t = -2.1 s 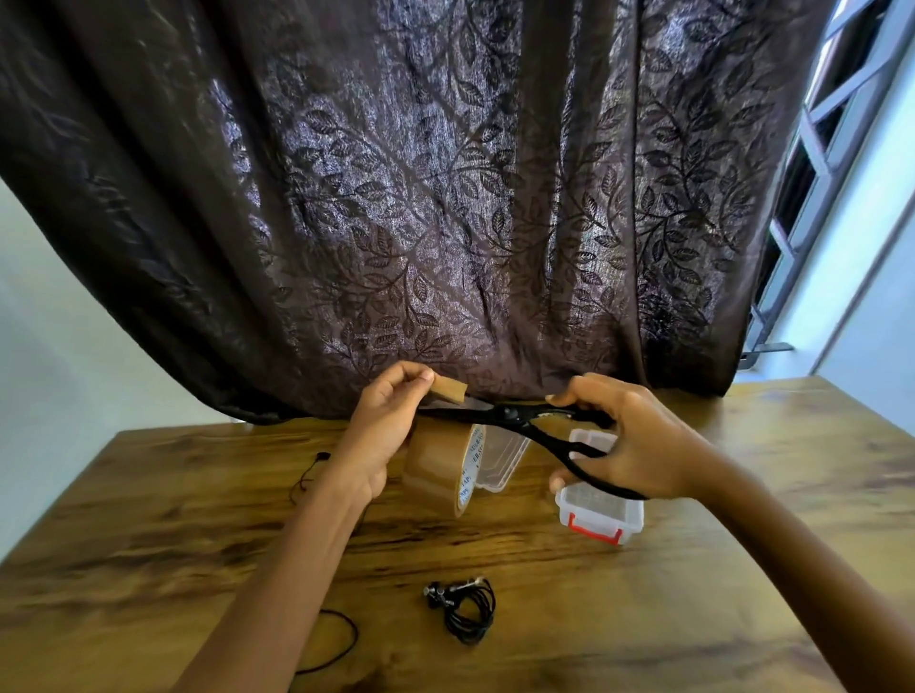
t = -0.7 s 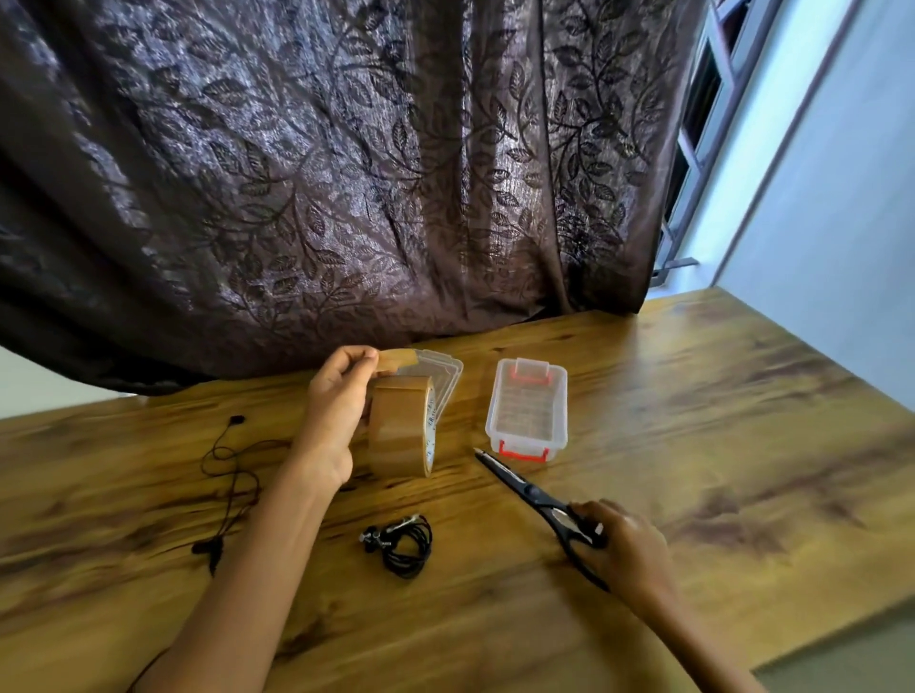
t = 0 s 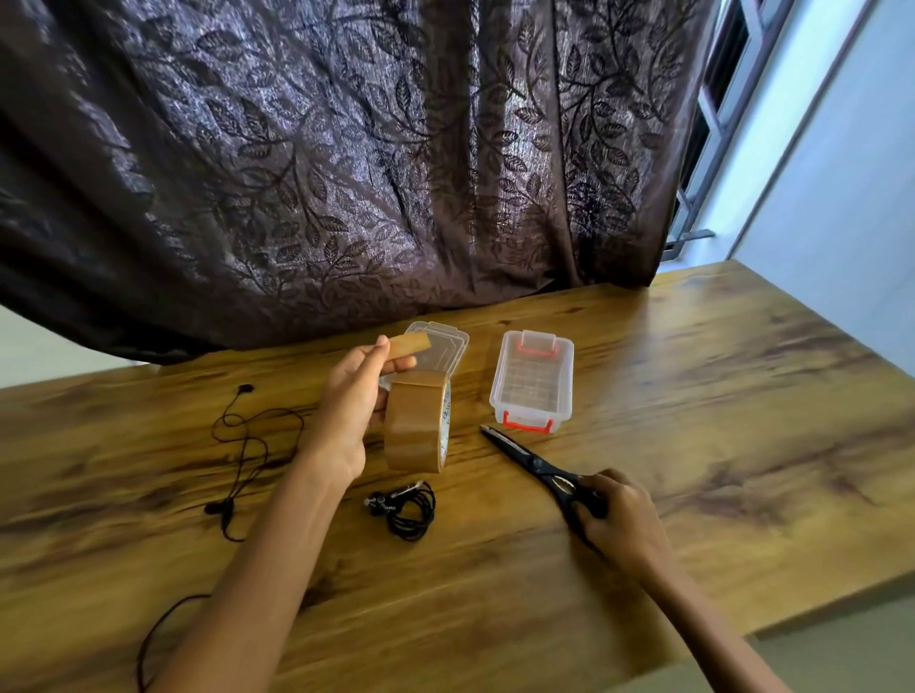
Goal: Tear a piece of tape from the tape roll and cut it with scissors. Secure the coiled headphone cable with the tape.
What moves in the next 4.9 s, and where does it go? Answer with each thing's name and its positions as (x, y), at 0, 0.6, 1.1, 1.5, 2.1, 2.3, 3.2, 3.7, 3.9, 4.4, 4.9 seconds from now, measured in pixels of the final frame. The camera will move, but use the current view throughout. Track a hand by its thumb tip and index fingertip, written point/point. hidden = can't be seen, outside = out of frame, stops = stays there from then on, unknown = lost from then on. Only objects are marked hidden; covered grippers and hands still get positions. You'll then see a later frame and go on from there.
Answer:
brown tape roll: (416, 421) (459, 438) (507, 504) (504, 506) stops
strip of brown tape: (407, 344) (445, 355) (415, 377) (416, 407) (416, 429) (410, 436) (425, 441) (425, 448) (426, 446) (422, 439) (412, 380)
black earphones with silver remote: (406, 509) (406, 509) (406, 509) (406, 509) (406, 509) (406, 509) (405, 514) (405, 517) (407, 518) (402, 516) (392, 468)
left hand: (385, 332)/(407, 343) (421, 347)/(450, 366) (394, 373)/(423, 401) (394, 398)/(407, 402) (399, 422)/(406, 421) (393, 432)/(401, 425) (402, 494)/(396, 479) (401, 496)/(401, 481) (396, 495)/(399, 477) (392, 498)/(397, 481) (384, 442)/(390, 423)
right hand: (576, 504)/(576, 479) (472, 464)/(475, 434) (521, 561)/(501, 545) (486, 523)/(483, 484) (434, 432)/(427, 429) (427, 433)/(427, 432) (435, 454)/(413, 479) (434, 460)/(413, 481) (435, 460)/(413, 481) (431, 454)/(406, 483) (422, 391)/(392, 459)

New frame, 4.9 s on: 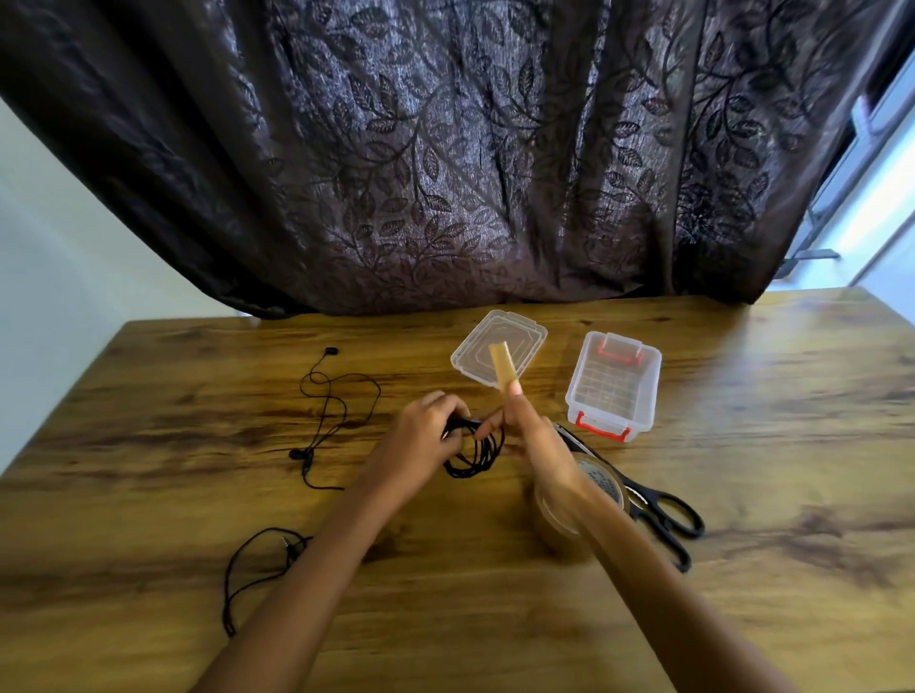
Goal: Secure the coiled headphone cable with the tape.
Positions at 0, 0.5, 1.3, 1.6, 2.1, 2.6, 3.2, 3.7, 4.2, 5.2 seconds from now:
strip of brown tape: (503, 364) (547, 316) (571, 277) (599, 276) (556, 251) (605, 239) (642, 270) (638, 250) (638, 244) (626, 229)
black earphones with silver remote: (472, 446) (485, 409) (501, 390) (496, 368) (508, 392) (508, 376) (507, 347) (508, 343) (513, 344) (503, 372)
left hand: (463, 421)/(471, 403) (479, 390)/(486, 371) (497, 360)/(501, 359) (485, 342)/(489, 335) (481, 297)/(518, 383) (512, 322)/(493, 368) (481, 287)/(483, 349) (475, 297)/(494, 342) (474, 305)/(499, 350) (496, 322)/(494, 332)
right hand: (512, 376)/(473, 438) (549, 342)/(488, 393) (567, 301)/(501, 369) (586, 299)/(522, 372) (559, 278)/(498, 384) (592, 264)/(532, 376) (619, 291)/(506, 329) (623, 276)/(500, 311) (627, 269)/(495, 319) (606, 269)/(525, 338)

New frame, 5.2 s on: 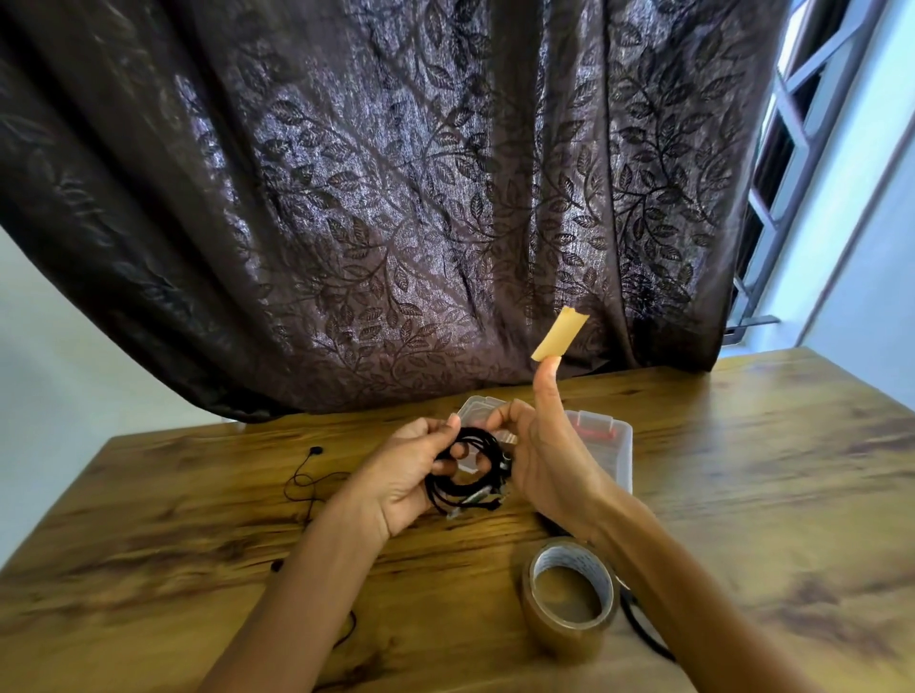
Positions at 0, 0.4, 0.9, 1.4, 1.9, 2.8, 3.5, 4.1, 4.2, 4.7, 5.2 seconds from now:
strip of brown tape: (559, 334) (554, 339) (509, 380) (487, 389) (478, 387) (468, 389) (476, 373) (475, 374) (475, 372) (472, 369) (474, 379)
black earphones with silver remote: (466, 469) (466, 467) (459, 453) (458, 441) (457, 443) (464, 431) (473, 426) (487, 426) stops
left hand: (463, 417)/(461, 428) (468, 418)/(464, 429) (467, 405)/(458, 412) (477, 389)/(469, 400) (472, 383)/(466, 397) (461, 380)/(454, 390) (485, 375)/(477, 382) (484, 388)/(481, 388) (483, 386)/(480, 387) (479, 387)/(478, 385) (479, 395)/(471, 396)
right hand: (546, 369)/(487, 433) (550, 367)/(481, 435) (525, 389)/(524, 392) (484, 410)/(495, 418) (473, 420)/(475, 411) (492, 423)/(495, 394) (475, 409)/(494, 387) (498, 395)/(506, 395) (497, 398)/(507, 394) (481, 397)/(510, 360) (491, 405)/(509, 366)

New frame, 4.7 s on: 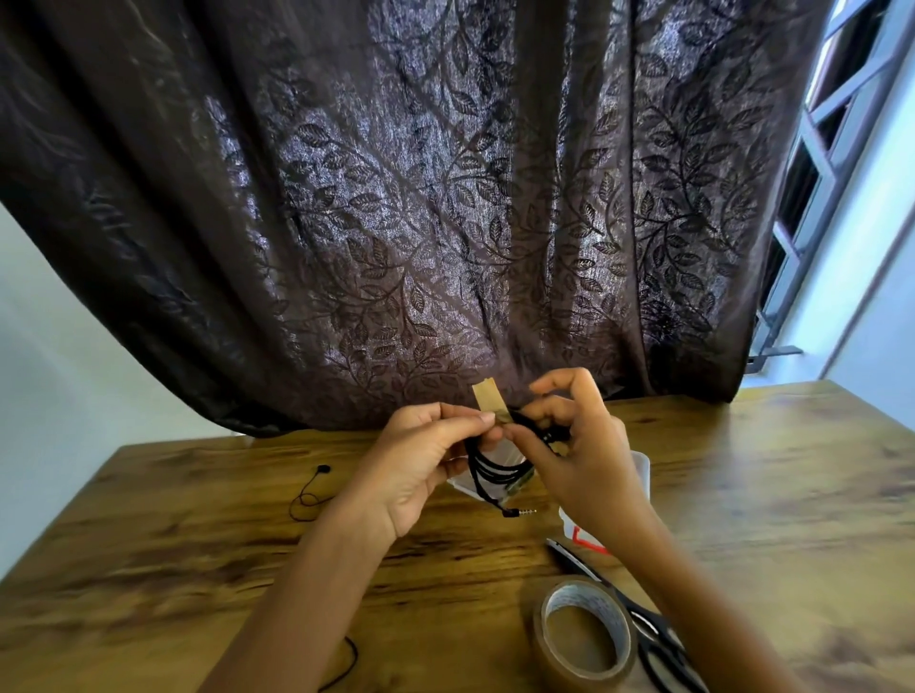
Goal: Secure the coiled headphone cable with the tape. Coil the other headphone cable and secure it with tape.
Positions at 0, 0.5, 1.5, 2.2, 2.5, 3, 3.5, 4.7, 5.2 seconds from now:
strip of brown tape: (490, 400) (492, 410) (498, 421) (499, 421) (495, 424) (483, 430) (452, 473) (431, 608) (424, 610)
black earphones with silver remote: (500, 457) (501, 462) (501, 452) (505, 456) (497, 457) (478, 461) (463, 498) (457, 620) (451, 620)
left hand: (497, 419)/(496, 417) (496, 427)/(489, 428) (490, 416)/(499, 390) (489, 420)/(512, 448) (487, 409)/(493, 433) (473, 422)/(486, 441) (445, 473)/(459, 480) (431, 611)/(425, 612) (412, 597)/(404, 599)
right hand: (498, 429)/(531, 393) (509, 438)/(529, 398) (521, 422)/(492, 401) (525, 417)/(497, 397) (508, 422)/(492, 395) (496, 453)/(500, 418) (487, 525)/(460, 537) (473, 614)/(463, 580) (451, 591)/(444, 547)

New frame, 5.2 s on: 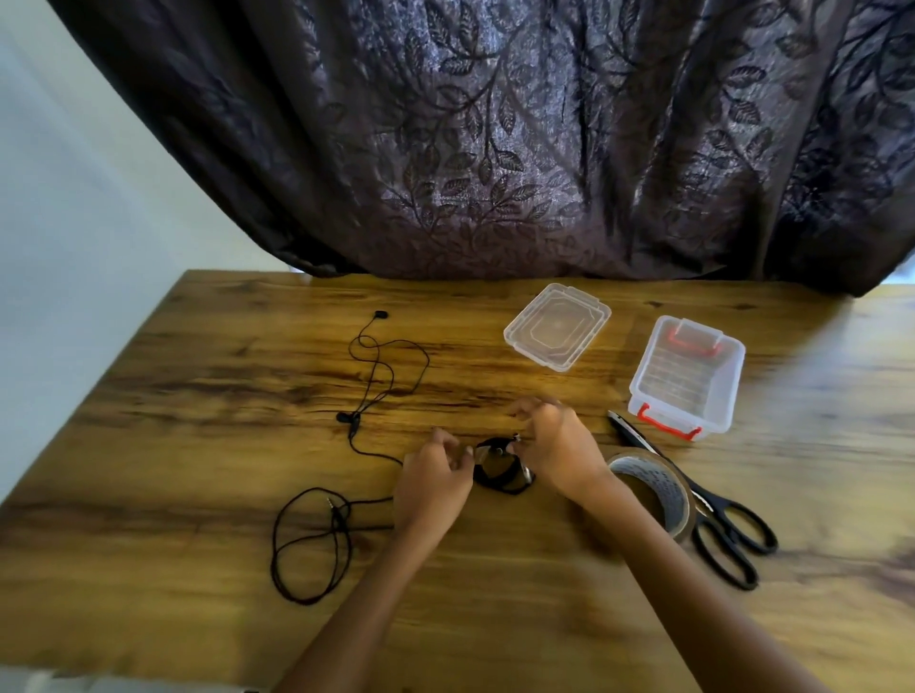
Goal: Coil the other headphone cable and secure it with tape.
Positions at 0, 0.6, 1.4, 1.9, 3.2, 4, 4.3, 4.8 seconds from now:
all-black earphones: (353, 440) (316, 515) (353, 499) (451, 430) (619, 278) outside outside (588, 33)
left hand: (469, 442)/(461, 442) (289, 463)/(297, 457) (349, 476)/(358, 470) (469, 376)/(485, 352) (625, 66)/(631, 91) outside outside (520, 0)/outside
right hand: (508, 443)/(505, 403) (344, 506)/(334, 499) (389, 495)/(389, 492) (483, 377)/(473, 367) (590, 211)/(589, 229) (689, 42)/(633, 92) (605, 159)/(585, 181) (617, 132)/(609, 144)

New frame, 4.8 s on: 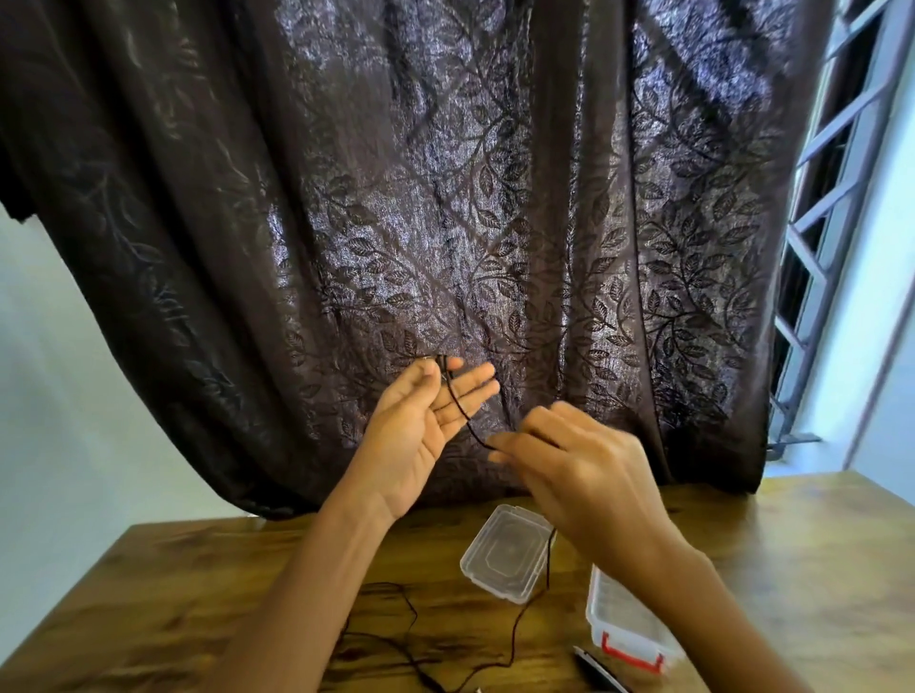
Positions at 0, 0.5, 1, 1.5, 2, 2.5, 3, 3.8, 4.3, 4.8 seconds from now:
all-black earphones: (465, 412) (497, 428) (483, 400) (440, 356) (447, 342) (456, 310) (435, 289) (479, 334) (480, 320) (444, 309)
left hand: (435, 363)/(465, 364) (489, 386)/(527, 381) (472, 367)/(514, 375) (410, 323)/(441, 305) (436, 310)/(460, 289) (444, 279)/(499, 278) (415, 259)/(465, 246) (482, 303)/(511, 310) (467, 287)/(520, 299) (433, 277)/(469, 258)
right hand: (499, 439)/(498, 441) (480, 378)/(483, 371) (519, 360)/(514, 384) (483, 446)/(480, 447) (457, 351)/(445, 343) (453, 253)/(471, 261) (493, 321)/(477, 360) (488, 298)/(489, 286) (508, 274)/(506, 286) (478, 390)/(458, 387)

